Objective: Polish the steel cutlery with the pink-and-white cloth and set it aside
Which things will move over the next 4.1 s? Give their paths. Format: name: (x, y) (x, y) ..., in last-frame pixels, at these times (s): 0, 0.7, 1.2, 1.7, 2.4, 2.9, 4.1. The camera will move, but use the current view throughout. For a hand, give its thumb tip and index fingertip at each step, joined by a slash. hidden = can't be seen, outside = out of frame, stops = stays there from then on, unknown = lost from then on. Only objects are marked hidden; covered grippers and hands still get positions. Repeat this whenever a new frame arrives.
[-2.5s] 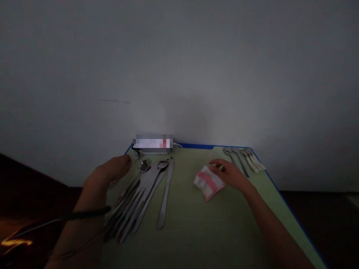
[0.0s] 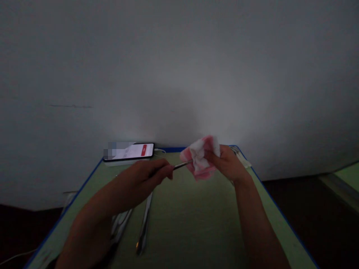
pink-and-white cloth: (201, 157) (206, 141) (201, 143) (196, 144) (191, 176) (189, 178) (201, 181)
round-bowled steel spoon: (178, 166) (192, 159) (191, 159) (193, 158) (183, 167) (185, 169) (173, 163)
left hand: (172, 171)/(171, 180) (187, 165)/(185, 177) (190, 166)/(190, 176) (181, 175)/(185, 183) (167, 150)/(170, 158) (178, 154)/(179, 160) (150, 144)/(158, 151)
right hand: (204, 151)/(201, 155) (215, 138)/(208, 137) (204, 141)/(201, 142) (201, 143)/(194, 150) (188, 173)/(190, 181) (183, 171)/(188, 181) (191, 176)/(196, 185)

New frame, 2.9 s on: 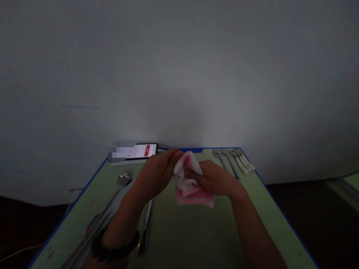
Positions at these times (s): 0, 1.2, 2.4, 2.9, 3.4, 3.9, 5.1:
pink-and-white cloth: (191, 180) (203, 183) (197, 147) (192, 149) (195, 149) (199, 146) hidden
round-bowled steel spoon: (187, 171) (175, 165) (174, 154) (184, 165) (188, 162) (189, 160) (197, 163)
left hand: (181, 155)/(182, 162) (154, 145)/(160, 152) (176, 157)/(178, 164) (186, 169)/(187, 180) (189, 167)/(189, 179) (186, 165)/(180, 180) (195, 169)/(193, 182)
right hand: (185, 173)/(190, 183) (194, 178)/(199, 188) (205, 148)/(203, 142) (198, 147)/(194, 152) (200, 148)/(195, 155) (199, 149)/(202, 144) unknown

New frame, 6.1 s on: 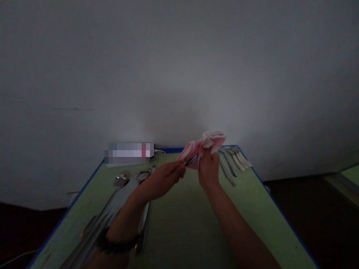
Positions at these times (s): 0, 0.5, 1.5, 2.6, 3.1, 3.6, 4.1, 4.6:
pink-and-white cloth: (202, 148) (186, 150) (189, 180) (186, 180) (171, 183) (176, 182) (190, 162) (172, 168)
round-bowled steel spoon: (191, 161) (189, 150) (225, 155) (222, 162) (223, 167) stops
oval-bowled steel spoon: (132, 200) (132, 200) (132, 200) (132, 200) (132, 200) (136, 194) (141, 187) (152, 185)
left hand: (185, 167)/(182, 179) (177, 162)/(178, 171) (184, 173)/(179, 181) (177, 173)/(172, 177) (134, 185)/(126, 187) unknown
right hand: (203, 145)/(199, 160) (189, 151)/(184, 161) (220, 154)/(221, 156) (214, 158)/(218, 152) (171, 184)/(178, 173) (181, 177)/(184, 171) (196, 159)/(198, 152) (181, 158)/(176, 159)

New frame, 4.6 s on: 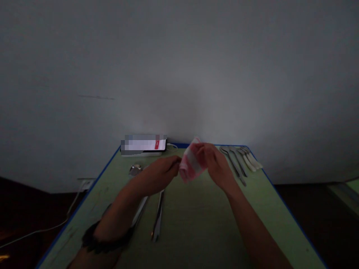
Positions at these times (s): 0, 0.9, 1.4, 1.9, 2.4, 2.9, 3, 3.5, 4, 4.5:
pink-and-white cloth: (192, 161) (200, 160) (194, 160) (213, 153) (208, 154) (206, 155) (198, 160) (196, 185) (199, 189) (198, 189)
oval-bowled steel spoon: (169, 176) (190, 174) (197, 163) (196, 168) (203, 168) (205, 162) (204, 160) (198, 170) (196, 173) (191, 169)
right hand: (202, 152)/(196, 153) (211, 149)/(203, 151) (211, 152)/(197, 155) (223, 146)/(216, 147) (222, 147)/(212, 148) (219, 149)/(207, 151) (214, 153)/(202, 155) (195, 171)/(195, 176) (199, 178)/(201, 181) (197, 178)/(197, 181)

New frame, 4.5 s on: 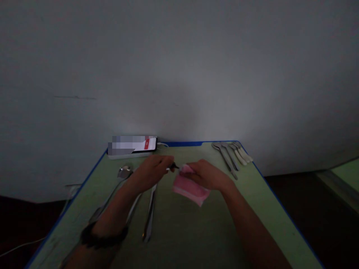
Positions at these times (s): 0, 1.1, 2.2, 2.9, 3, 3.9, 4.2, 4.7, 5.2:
pink-and-white cloth: (191, 187) (195, 190) (196, 184) (193, 185) (193, 186) (196, 163) (186, 168) (192, 164) (192, 157)
oval-bowled steel spoon: (179, 167) (164, 159) (216, 160) stops
square-tipped steel spoon: (110, 197) (110, 197) (110, 197) (112, 197) (109, 193) (165, 170) (167, 170) (172, 167) (178, 168)
left hand: (171, 160)/(172, 172) (154, 153)/(158, 162) (126, 170)/(120, 174) (124, 184)/(116, 191) (124, 180)/(116, 187) (171, 171)/(171, 173) (174, 170)/(171, 180) (179, 168)/(178, 173) (183, 171)/(183, 179)
right hand: (187, 176)/(188, 179) (190, 183)/(194, 180) (216, 158)/(214, 152) (192, 195)/(191, 181) (193, 202)/(190, 182) (204, 149)/(201, 152) (192, 162)/(187, 164) (192, 155)/(191, 159) (196, 147)/(191, 151)

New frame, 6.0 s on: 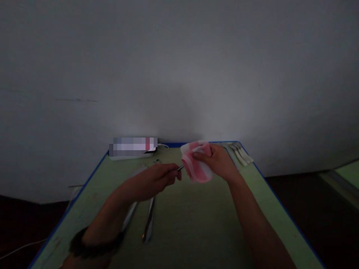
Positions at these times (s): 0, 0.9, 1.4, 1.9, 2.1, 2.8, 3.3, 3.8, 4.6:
pink-and-white cloth: (197, 161) (187, 150) (208, 141) (205, 146) (206, 142) (186, 151) (203, 145) (207, 143) (192, 153)
square-tipped steel spoon: (179, 169) (190, 158) (200, 166) (192, 164) (189, 164) (188, 155) (190, 161) (199, 165) (178, 149)
left hand: (177, 174)/(180, 181) (189, 174)/(189, 184) (197, 179)/(191, 193) (188, 174)/(182, 186) (183, 179)/(177, 192) (185, 172)/(183, 182) (188, 168)/(184, 182) (195, 174)/(189, 187) (174, 152)/(170, 167)
right hand: (197, 155)/(197, 155) (197, 143)/(192, 153) (221, 135)/(211, 140) (211, 137)/(209, 141) (215, 134)/(217, 149) (202, 144)/(193, 147) (208, 139)/(204, 141) (212, 136)/(209, 139) (196, 145)/(190, 145)

